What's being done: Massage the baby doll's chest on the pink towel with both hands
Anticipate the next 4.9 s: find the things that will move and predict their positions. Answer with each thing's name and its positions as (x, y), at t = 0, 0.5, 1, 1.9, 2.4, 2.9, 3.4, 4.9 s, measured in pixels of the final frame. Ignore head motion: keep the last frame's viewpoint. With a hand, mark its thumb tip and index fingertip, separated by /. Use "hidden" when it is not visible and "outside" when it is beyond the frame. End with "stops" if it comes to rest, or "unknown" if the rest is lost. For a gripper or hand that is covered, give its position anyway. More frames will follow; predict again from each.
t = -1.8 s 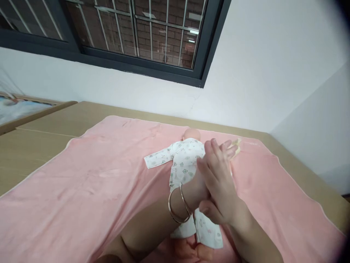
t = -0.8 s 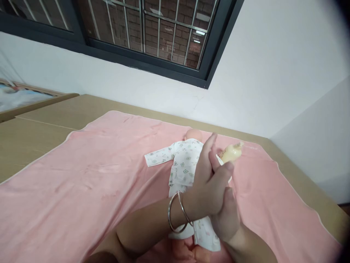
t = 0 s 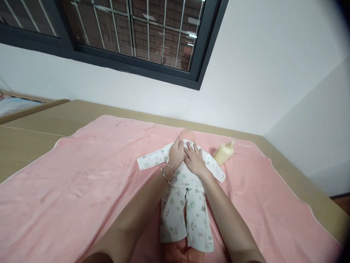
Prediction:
left hand: (182, 141)/(186, 143) (179, 143)/(184, 143) (182, 148)/(183, 143) (183, 148)/(184, 144) stops
right hand: (185, 154)/(182, 145) (184, 153)/(183, 145) (185, 153)/(187, 144) (193, 149)/(192, 144) (192, 149)/(193, 146) (191, 150)/(193, 145) (193, 150)/(193, 152) (192, 150)/(191, 149)

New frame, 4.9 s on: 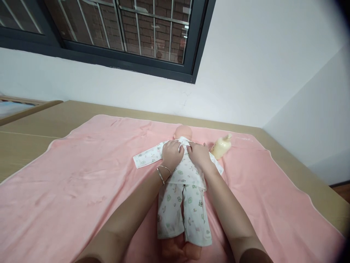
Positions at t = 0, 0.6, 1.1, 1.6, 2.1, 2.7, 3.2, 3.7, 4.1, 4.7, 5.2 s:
right hand: (188, 146)/(187, 145) (189, 146)/(187, 145) (188, 146)/(187, 143) (188, 146)/(189, 142) (188, 146)/(190, 142) (187, 145)/(190, 140) (188, 146)/(190, 141) (187, 147)/(189, 148) (187, 148)/(188, 146) (192, 143)/(191, 140) (182, 146)/(182, 139)

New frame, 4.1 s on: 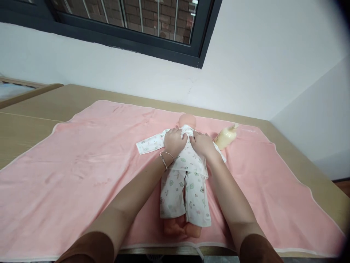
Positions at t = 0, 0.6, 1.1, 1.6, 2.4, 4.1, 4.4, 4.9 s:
left hand: (183, 134)/(183, 133) (182, 131)/(182, 128) (180, 131)/(183, 128) (181, 131)/(183, 128) (202, 123)/(208, 121) unknown
right hand: (190, 136)/(191, 135) (195, 132)/(195, 129) (185, 134)/(185, 128) (184, 134)/(187, 127) (219, 124)/(215, 117) (163, 158)/(163, 131) (175, 154)/(168, 130) (181, 151)/(171, 137)

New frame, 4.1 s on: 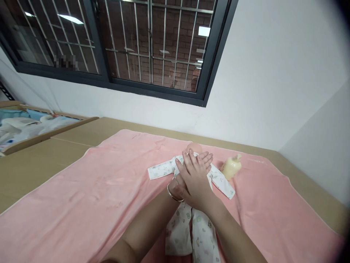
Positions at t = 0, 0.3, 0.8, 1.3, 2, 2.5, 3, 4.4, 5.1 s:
right hand: (174, 183)/(176, 158) (185, 179)/(179, 158) (190, 177)/(181, 164) (201, 162)/(194, 151) (193, 163)/(195, 156) (193, 165)/(190, 158) (195, 164)/(194, 157) (198, 162)/(199, 156) (198, 162)/(202, 158)

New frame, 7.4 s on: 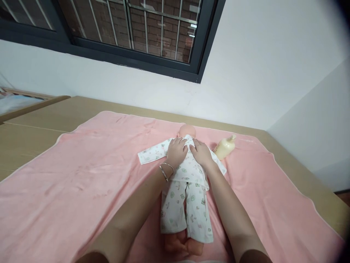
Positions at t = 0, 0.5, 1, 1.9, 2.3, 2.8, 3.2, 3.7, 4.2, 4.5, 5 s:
right hand: (191, 145)/(192, 140) (192, 145)/(193, 140) (193, 145)/(193, 148) (192, 145)/(194, 139) (192, 145)/(194, 140) (190, 145)/(194, 139) (190, 145)/(194, 140) (191, 146)/(194, 147) (191, 144)/(194, 139) (191, 145)/(190, 137) (186, 147)/(186, 138)

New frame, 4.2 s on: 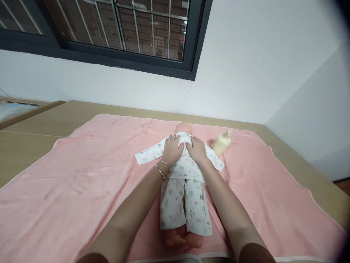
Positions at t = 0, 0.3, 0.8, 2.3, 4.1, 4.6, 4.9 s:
left hand: (182, 143)/(180, 136) (181, 143)/(180, 136) (177, 139)/(178, 135) (210, 129)/(222, 131) (191, 131)/(200, 131) (176, 135)/(180, 138) (172, 134)/(178, 136)
right hand: (187, 142)/(190, 137) (187, 142)/(186, 135) (183, 145)/(183, 136) (227, 138)/(221, 129) (179, 155)/(189, 130) (181, 144)/(177, 138) (183, 144)/(187, 137)

